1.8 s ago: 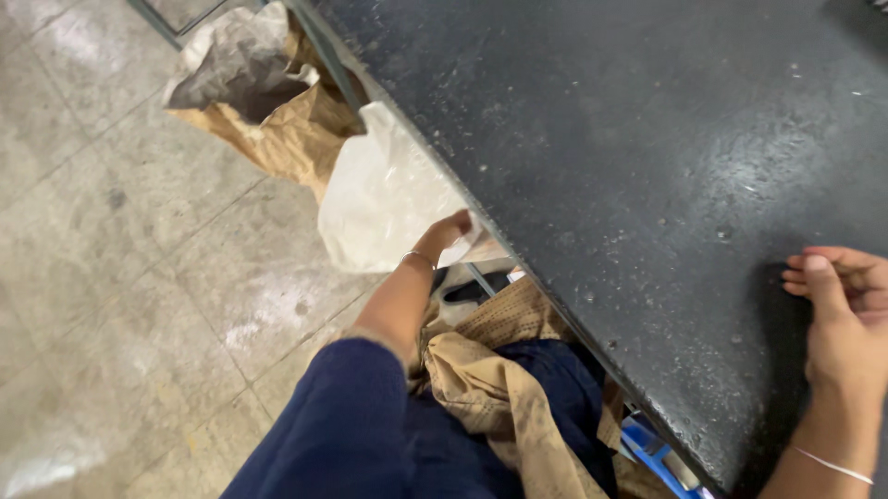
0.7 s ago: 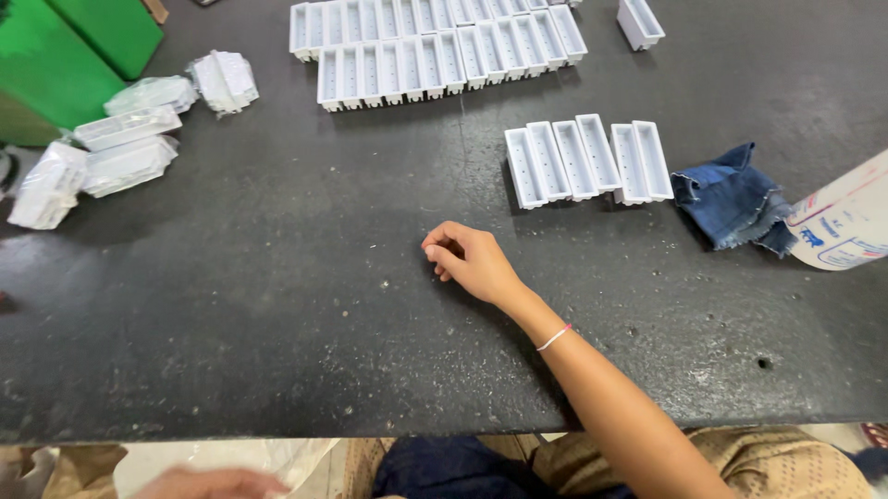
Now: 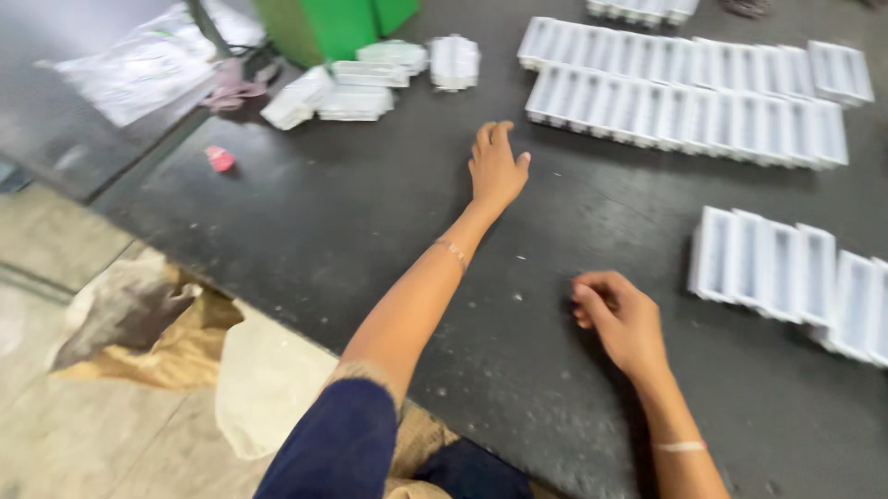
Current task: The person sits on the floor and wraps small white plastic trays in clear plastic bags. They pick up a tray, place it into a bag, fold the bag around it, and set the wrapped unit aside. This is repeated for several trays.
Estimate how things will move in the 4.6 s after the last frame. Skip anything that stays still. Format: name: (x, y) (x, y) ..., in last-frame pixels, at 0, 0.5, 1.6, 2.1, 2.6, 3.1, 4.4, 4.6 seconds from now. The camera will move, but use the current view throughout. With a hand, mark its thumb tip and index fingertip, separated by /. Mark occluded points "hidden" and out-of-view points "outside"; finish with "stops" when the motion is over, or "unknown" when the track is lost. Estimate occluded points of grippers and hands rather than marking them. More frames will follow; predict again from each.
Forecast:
white plastic tray: (463, 62) (463, 53) (618, 275) (605, 272) (621, 290) (616, 289) (608, 308) (614, 296)
white plastic tray: (444, 64) (443, 55) (601, 283) (592, 280) (612, 303) (610, 305) (596, 300) (602, 289)
clear plastic bag: (454, 62) (454, 54) (611, 279) (599, 275) (617, 295) (612, 293) (604, 305) (611, 293)
left hand: (526, 156)/(508, 123) (492, 87)/(469, 40) (582, 235)/(588, 238) (591, 226)/(591, 224) (617, 309)/(622, 278) (617, 313)/(617, 281) (620, 299)/(616, 289) (618, 285)/(613, 278)
right hand: (582, 286)/(578, 283) (588, 300)/(584, 295) (604, 285)/(621, 261) (622, 294)/(632, 283) (642, 288)/(650, 281) (646, 299)/(649, 289) (653, 287)/(656, 282) (660, 290)/(667, 278)

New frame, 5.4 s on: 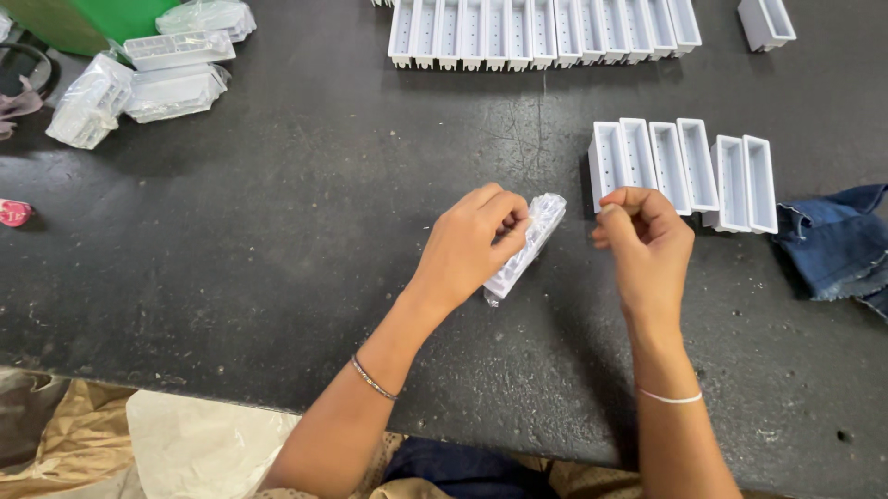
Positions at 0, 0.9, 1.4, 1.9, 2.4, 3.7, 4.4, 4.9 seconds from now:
white plastic tray: (529, 249) (528, 253) (524, 258) (526, 255) (521, 249) (508, 259) (511, 247) (510, 244)
white plastic tray: (516, 244) (515, 246) (511, 252) (513, 249) (508, 244) (495, 248) (511, 227) (513, 224)
clear plastic bag: (526, 248) (524, 251) (520, 254) (524, 251) (519, 245) (507, 247) (515, 223) (527, 225)
left hand: (528, 229)/(521, 218) (523, 232)/(516, 221) (531, 232)/(528, 219) (532, 232)/(526, 221) (522, 218)/(519, 214) (519, 231)/(487, 229) (478, 195)/(474, 188) (502, 207)/(507, 192)
right hand: (605, 202)/(599, 197) (587, 208)/(582, 205) (547, 229)/(548, 211) (561, 218)/(556, 211) (539, 228)/(548, 220) (543, 229)/(551, 221) (551, 224)/(561, 220) (605, 191)/(597, 184)

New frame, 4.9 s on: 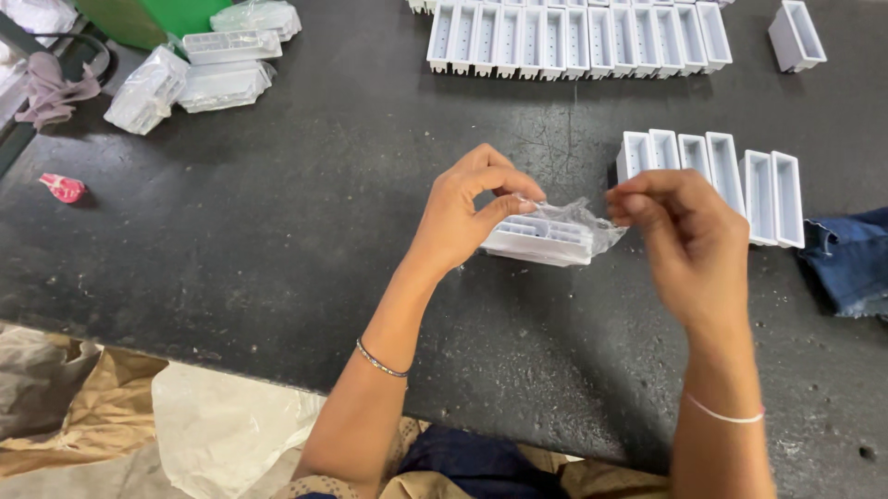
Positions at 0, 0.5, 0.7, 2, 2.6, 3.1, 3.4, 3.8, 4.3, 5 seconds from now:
white plastic tray: (538, 244) (534, 246) (538, 243) (637, 190) (611, 172) stops
white plastic tray: (541, 226) (538, 225) (545, 222) (447, 153) (497, 185) (506, 195) (505, 197) (522, 222) (527, 217) (540, 231)
clear plastic bag: (555, 227) (545, 226) (551, 217) (472, 152) (519, 190) (523, 202) (516, 204) (541, 226) (552, 222) (532, 225)
left hand: (531, 209)/(537, 194) (547, 209)/(540, 192) (555, 207)/(548, 191) (428, 136)/(418, 124) (478, 150)/(479, 145) (491, 157)/(489, 150) (494, 160)/(487, 152) (518, 176)/(527, 172) (490, 171)/(493, 174) (497, 175)/(504, 178)
right hand: (634, 197)/(626, 190) (574, 214)/(564, 202) (564, 249)/(561, 179) (642, 203)/(681, 166) (629, 159)/(644, 166) (559, 235)/(552, 208) (565, 252)/(549, 233) (568, 238)/(559, 205) (537, 252)/(561, 215) (554, 238)/(548, 234)

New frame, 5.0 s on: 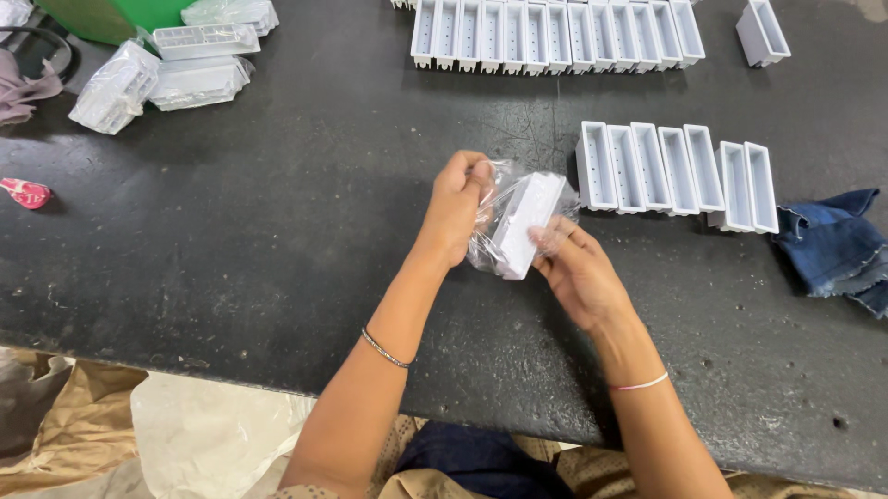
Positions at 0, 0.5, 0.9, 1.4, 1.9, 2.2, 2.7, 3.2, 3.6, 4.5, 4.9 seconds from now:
white plastic tray: (527, 225) (563, 202) (558, 211) (570, 159) stops
clear plastic bag: (519, 219) (542, 197) (466, 155) (473, 162) (543, 168) (287, 331) hidden hidden hidden hidden hidden
bagged pack of white trays: (115, 87) (115, 87) (115, 87) (115, 87) (115, 87) (115, 87) (115, 87) (115, 87) (115, 87) (152, 95) (439, 206)
left hand: (483, 170)/(490, 173) (523, 252)/(519, 246) (414, 169)/(403, 171) (434, 163)/(442, 137) (539, 192)/(556, 150) (257, 314)/(276, 303) (342, 320)/(346, 309) (325, 348)/(330, 322) (225, 443)/(249, 428) (166, 117)/(137, 94) (446, 190)/(448, 153)
right hand: (541, 231)/(535, 227) (580, 207)/(571, 204) (565, 214)/(574, 218) (492, 194)/(532, 130) (537, 197)/(528, 198) (469, 274)/(449, 259) (469, 248)/(462, 244) (450, 263)/(438, 261) (446, 261)/(434, 262) (454, 257)/(441, 256) (507, 196)/(515, 186)

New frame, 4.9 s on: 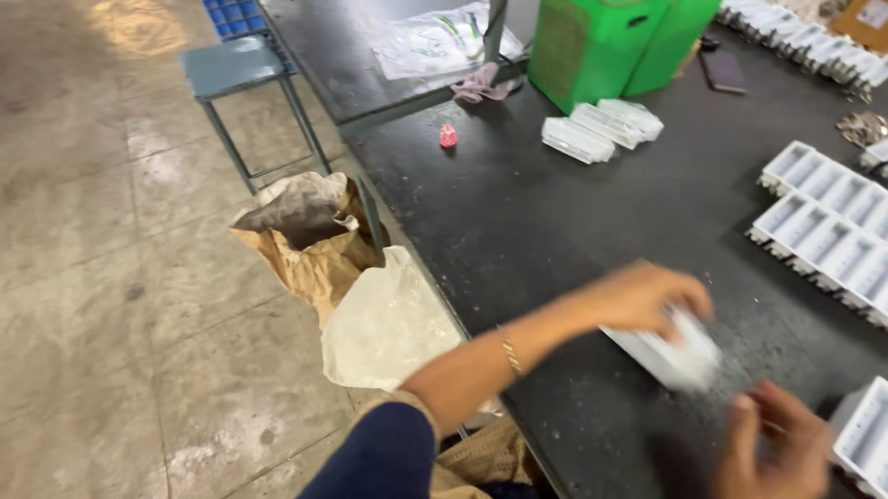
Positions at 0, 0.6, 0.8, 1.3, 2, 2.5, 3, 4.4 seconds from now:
bagged pack of white trays: (669, 347) (719, 412) (732, 411) (733, 413) (742, 424) (755, 428) (734, 427) (721, 410)
left hand: (676, 340)/(706, 315) (685, 408)/(713, 374) (698, 411)/(720, 380) (717, 387)/(724, 382) (724, 389)/(728, 387) (739, 390)/(739, 387) (727, 387)/(736, 387) (745, 376)/(755, 362)
right hand: (736, 396)/(753, 396) (706, 422)/(742, 409) (714, 422)/(748, 415) (717, 420)/(744, 425) (711, 413)/(743, 420) (729, 411)/(756, 417) (722, 414)/(753, 414) (719, 411)/(737, 416)

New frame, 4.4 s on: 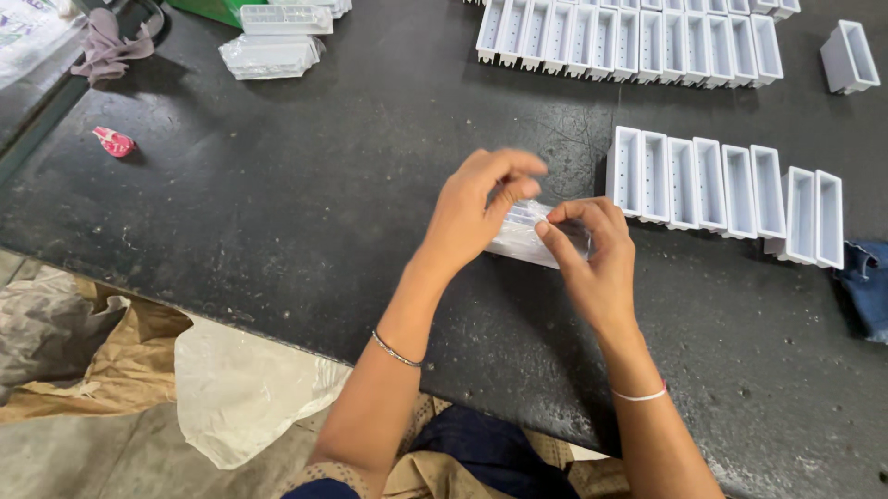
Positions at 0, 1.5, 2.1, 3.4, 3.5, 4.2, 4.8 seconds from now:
bagged pack of white trays: (534, 234) (544, 259) (549, 262) (552, 242) (553, 243) (547, 241) (564, 240)
left hand: (537, 191)/(537, 175) (547, 202)/(553, 200) (567, 204)/(558, 205) (541, 215)/(553, 205) (550, 224)/(556, 212) (544, 216)/(541, 212) (547, 202)/(552, 203)
right hand: (541, 228)/(555, 221) (557, 218)/(564, 211) (587, 209)/(586, 203) (579, 227)/(587, 226) (582, 226)/(590, 225) (588, 226)/(593, 225) (590, 226)/(597, 224)

